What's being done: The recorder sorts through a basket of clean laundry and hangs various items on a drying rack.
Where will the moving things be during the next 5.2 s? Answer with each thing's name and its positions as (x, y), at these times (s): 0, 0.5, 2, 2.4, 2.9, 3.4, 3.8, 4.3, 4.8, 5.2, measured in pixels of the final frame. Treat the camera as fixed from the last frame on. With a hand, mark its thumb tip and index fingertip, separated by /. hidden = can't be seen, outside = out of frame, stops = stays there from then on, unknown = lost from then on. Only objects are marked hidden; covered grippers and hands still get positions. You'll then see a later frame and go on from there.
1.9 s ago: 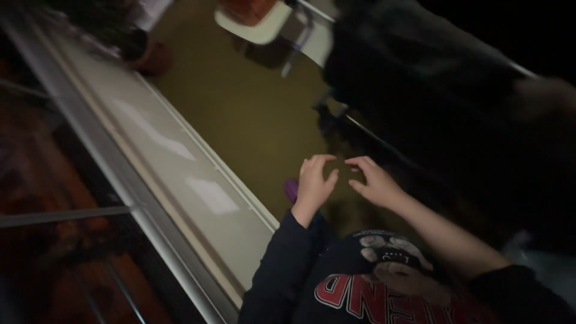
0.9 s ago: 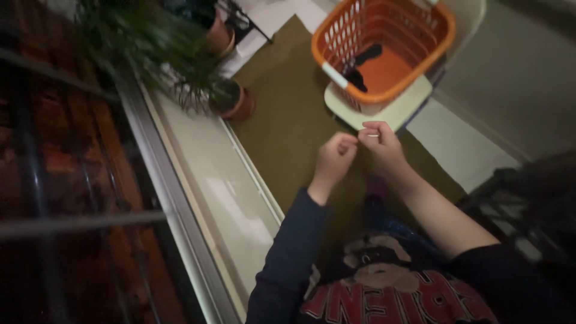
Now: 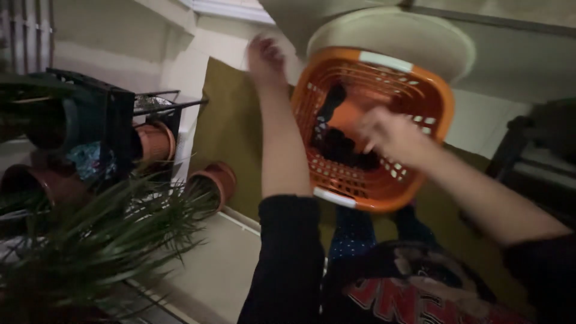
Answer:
bunch of dark patterned socks: (331, 103) (331, 103) (421, 89) (424, 88) (378, 96) (448, 106) (443, 128) (417, 104) (413, 98) (423, 87)
long black sock: (340, 146) (340, 146) (350, 122) (346, 106) (347, 92) (363, 107) (350, 95) stops
left hand: (255, 38)/(260, 39) (347, 124)/(346, 115) (367, 146)/(369, 144) (341, 124)/(346, 110) (350, 114)/(354, 93) (365, 137)/(365, 124) (390, 138)/(399, 127) (389, 91)/(400, 72) (403, 94)/(409, 68) (406, 93)/(402, 89)
right hand: (365, 129)/(363, 125) (392, 120)/(396, 104) (419, 108)/(431, 86) (426, 109)/(429, 85) (387, 117)/(393, 95) (447, 119)/(450, 112) (449, 129)/(470, 131) (456, 84)/(428, 92) (415, 90)/(416, 88) (427, 98)/(442, 93)

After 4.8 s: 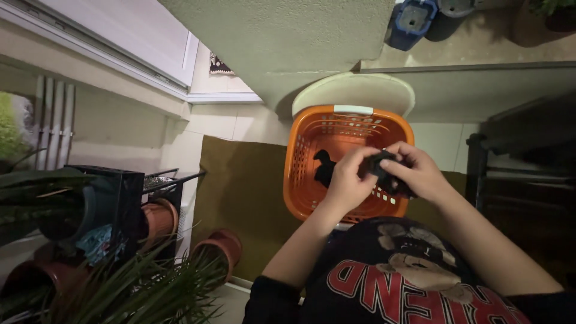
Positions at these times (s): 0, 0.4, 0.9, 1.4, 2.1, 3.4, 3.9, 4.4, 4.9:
bunch of dark patterned socks: (385, 171) (391, 158) (374, 187) (384, 157) (381, 171) (416, 150) (415, 147) (427, 164) (384, 171)
left hand: (375, 170)/(373, 150) (377, 166)/(373, 163) (359, 162)/(355, 156) (384, 166)/(381, 148) (370, 156)/(364, 150) (342, 163)/(350, 146) (303, 146)/(308, 148) (382, 173)/(372, 146) (375, 168)/(385, 154)
right hand: (384, 164)/(385, 161) (397, 166)/(409, 160) (380, 173)/(368, 166) (395, 162)/(391, 156) (386, 181)/(373, 167) (500, 110)/(497, 109) (527, 118)/(517, 120) (456, 113)/(456, 136) (410, 155)/(402, 151)

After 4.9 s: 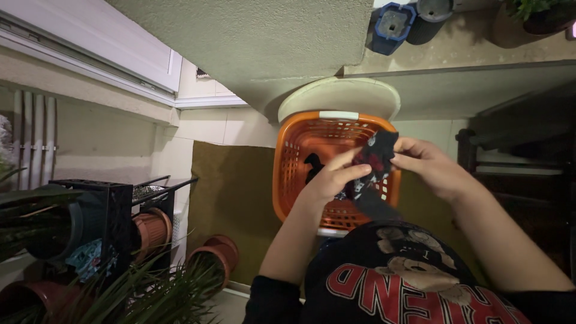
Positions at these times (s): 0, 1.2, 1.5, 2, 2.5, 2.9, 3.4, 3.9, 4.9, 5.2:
bunch of dark patterned socks: (373, 171) (381, 156) (383, 163) (357, 172) (372, 178) (388, 188) (404, 152) (366, 156) (384, 175) (378, 169)
left hand: (364, 168)/(374, 154) (355, 165)/(352, 164) (375, 173)/(376, 167) (345, 160)/(342, 161) (359, 170)/(360, 156) (366, 203)/(383, 191) (300, 167)/(299, 165) (345, 162)/(346, 155) (369, 169)/(370, 151) (361, 165)/(357, 155)
right hand: (398, 154)/(391, 150) (381, 176)/(374, 173) (395, 159)/(399, 145) (361, 190)/(356, 186) (371, 171)/(361, 169) (376, 193)/(364, 164) (521, 126)/(507, 124) (407, 164)/(411, 128) (375, 165)/(373, 163) (385, 167)/(383, 160)

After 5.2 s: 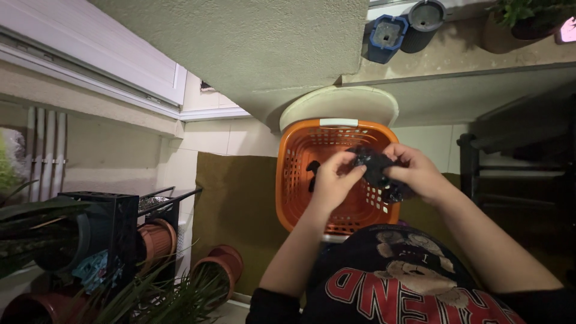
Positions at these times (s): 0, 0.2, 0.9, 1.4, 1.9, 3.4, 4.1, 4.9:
bunch of dark patterned socks: (380, 173) (377, 167) (384, 166) (416, 155) (402, 214) (406, 200) (422, 175) (396, 211)
long black sock: (313, 176) (313, 176) (313, 176) (313, 176) (331, 176) (397, 177) (371, 168) (340, 182)
black sock: hidden hidden hidden hidden hidden (316, 209) (332, 202) (332, 202)
left hand: (363, 169)/(359, 159) (370, 176)/(366, 168) (369, 164)/(370, 146) (318, 164)/(317, 164) (340, 206)/(342, 200) (309, 193)/(319, 191) (315, 179)/(314, 179) (285, 167)/(282, 159)
right hand: (386, 170)/(385, 163) (381, 173)/(390, 171) (395, 182)/(391, 169) (450, 140)/(444, 122) (419, 235)/(409, 230) (439, 171)/(412, 176) (431, 146)/(428, 145) (387, 189)/(394, 200)

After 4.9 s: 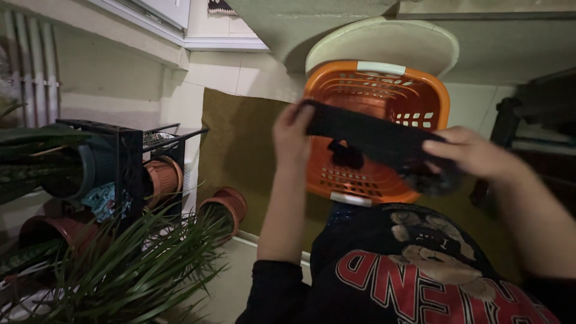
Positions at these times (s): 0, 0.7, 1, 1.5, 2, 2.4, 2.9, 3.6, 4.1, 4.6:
bunch of dark patterned socks: (434, 175) (470, 165) (462, 164) (413, 187) (457, 182) (470, 185) (467, 185) (424, 186) (422, 167) (455, 162)
long black sock: (369, 135) (373, 119) stops
black sock: (347, 157) (347, 157) (358, 141) (380, 136) (424, 163) (422, 157) (412, 150) (399, 154) hidden hidden
small black sock: hidden hidden hidden (329, 141) (329, 141) (329, 141) (329, 141) (334, 152) (376, 161) (399, 141)
left hand: (306, 111)/(303, 100) (346, 153)/(347, 145) (350, 148)/(347, 141) (368, 165)/(373, 145) (366, 202)/(373, 180) (335, 168)/(340, 154) (307, 162)/(314, 154) (342, 157)/(333, 152) (375, 158)/(375, 149) (352, 150)/(353, 142)
right hand: (428, 148)/(433, 161) (413, 178)/(423, 151) (411, 186)/(412, 164) (400, 157)/(393, 138) (473, 145)/(456, 142) (505, 138)/(489, 138) (499, 141)/(490, 140) (413, 195)/(428, 189) (416, 137)/(402, 125) (461, 125)/(451, 119)

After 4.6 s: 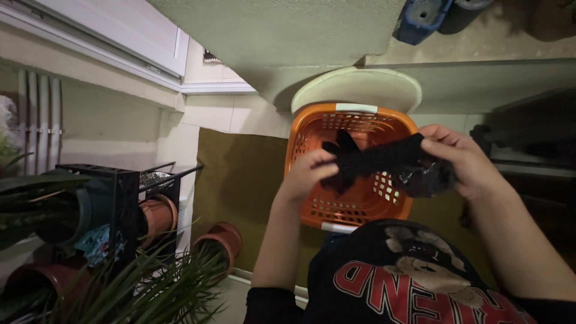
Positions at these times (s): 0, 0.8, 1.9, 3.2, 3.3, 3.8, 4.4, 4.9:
bunch of dark patterned socks: (425, 176) (416, 163) (400, 164) (398, 169) (396, 165) (393, 164) (383, 172) (371, 169)
small black sock: (373, 159) (336, 173) (325, 169) (325, 169) (325, 169) hidden hidden hidden
left hand: (334, 170)/(335, 163) (324, 149)/(319, 146) (399, 166)/(383, 147) (386, 166)/(380, 159) (382, 170)/(377, 162) (368, 163)/(354, 158) (361, 165)/(364, 150) (300, 150)/(314, 151)
right hand: (426, 142)/(417, 138) (434, 124)/(433, 132) (394, 149)/(390, 148) (396, 160)/(394, 153) (403, 148)/(402, 141) (402, 153)/(406, 147) (402, 178)/(398, 137) (407, 171)/(406, 161)

